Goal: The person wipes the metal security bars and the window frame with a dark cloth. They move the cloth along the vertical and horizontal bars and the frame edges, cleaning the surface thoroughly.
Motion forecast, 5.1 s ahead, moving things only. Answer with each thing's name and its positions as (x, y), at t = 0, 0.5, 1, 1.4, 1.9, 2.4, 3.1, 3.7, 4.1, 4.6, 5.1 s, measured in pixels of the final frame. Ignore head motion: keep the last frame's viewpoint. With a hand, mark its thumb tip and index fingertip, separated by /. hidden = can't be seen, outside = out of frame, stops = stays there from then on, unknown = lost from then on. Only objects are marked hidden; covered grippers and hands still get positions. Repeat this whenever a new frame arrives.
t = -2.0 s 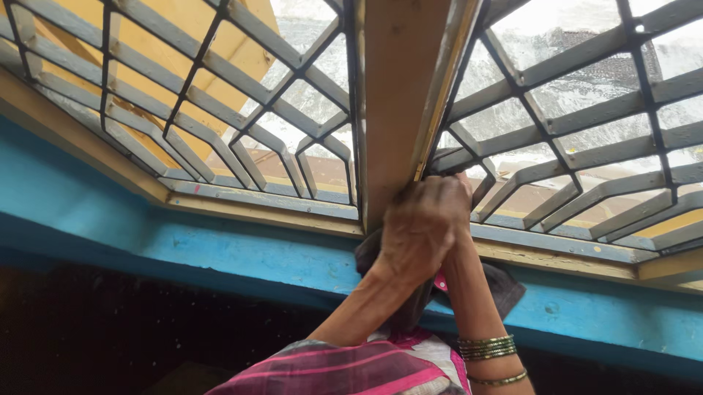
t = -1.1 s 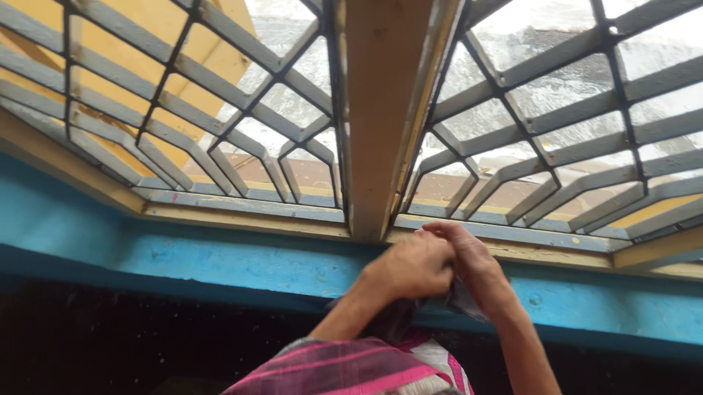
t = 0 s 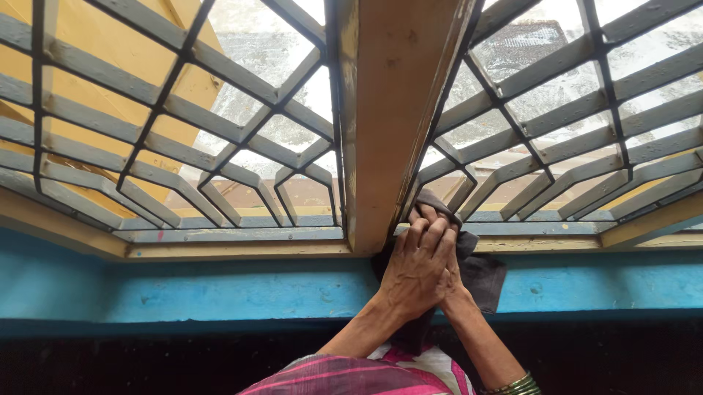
dark cloth: (450, 263) (428, 277) (431, 274) (429, 271) (432, 258) (458, 272) (454, 301) (514, 282) (532, 285) (503, 309) (454, 292)
left hand: (446, 269)/(454, 224) (441, 291)/(449, 249) (421, 264)/(433, 224) (454, 282)/(484, 252) (489, 265)/(520, 228) (491, 262)/(513, 230) (459, 263)/(474, 239) (603, 306)/(618, 272) (622, 278)/(634, 247) (514, 286)/(526, 259) (448, 276)/(455, 249)
right hand: (407, 237)/(409, 207) (409, 263)/(416, 246) (408, 232)/(417, 208) (486, 254)/(495, 237) (459, 237)/(493, 207) (466, 226)/(478, 202) (434, 262)/(444, 243) (570, 248)/(592, 223) (599, 238)/(583, 212) (480, 238)/(490, 217) (410, 249)/(415, 225)

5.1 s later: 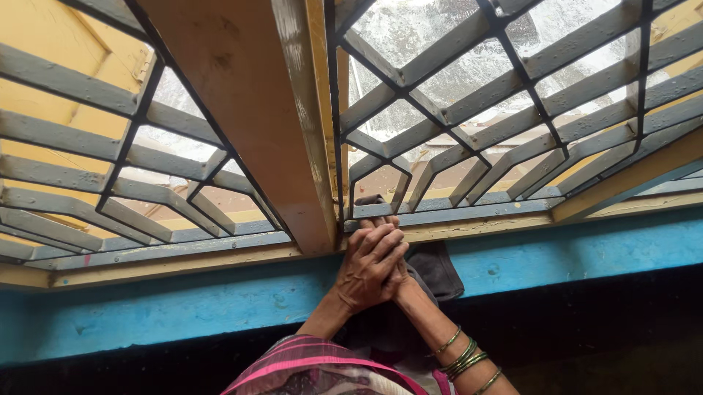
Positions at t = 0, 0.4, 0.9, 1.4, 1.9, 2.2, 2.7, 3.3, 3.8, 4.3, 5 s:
dark cloth: (412, 285) (408, 301) (481, 290) (511, 292) (412, 290) (398, 303) (398, 303) (399, 322) (406, 313) (472, 281) (562, 271)
left hand: (401, 273)/(405, 243) (409, 279)/(415, 244) (510, 269)/(536, 233) (527, 283)/(554, 256) (411, 300)/(425, 272) (387, 302)/(391, 267) (401, 290)/(400, 264) (414, 290)/(411, 267) (412, 275)/(409, 257) (506, 281)/(518, 259) (591, 291)/(602, 265)
right hand: (366, 244)/(368, 218) (368, 239)/(366, 210) (487, 215)/(491, 186) (514, 224)/(537, 200) (372, 261)/(367, 238) (355, 266)/(349, 245) (376, 256)/(360, 244) (368, 270)/(364, 258) (367, 269)/(361, 246) (460, 247)/(461, 229) (556, 229)/(571, 204)

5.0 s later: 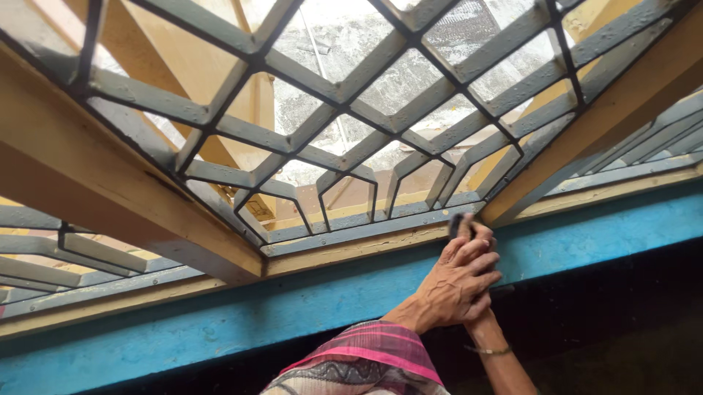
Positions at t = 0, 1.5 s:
left hand: (485, 304)/(494, 276) (441, 276)/(450, 242)
right hand: (453, 243)/(465, 216) (393, 235)/(397, 207)

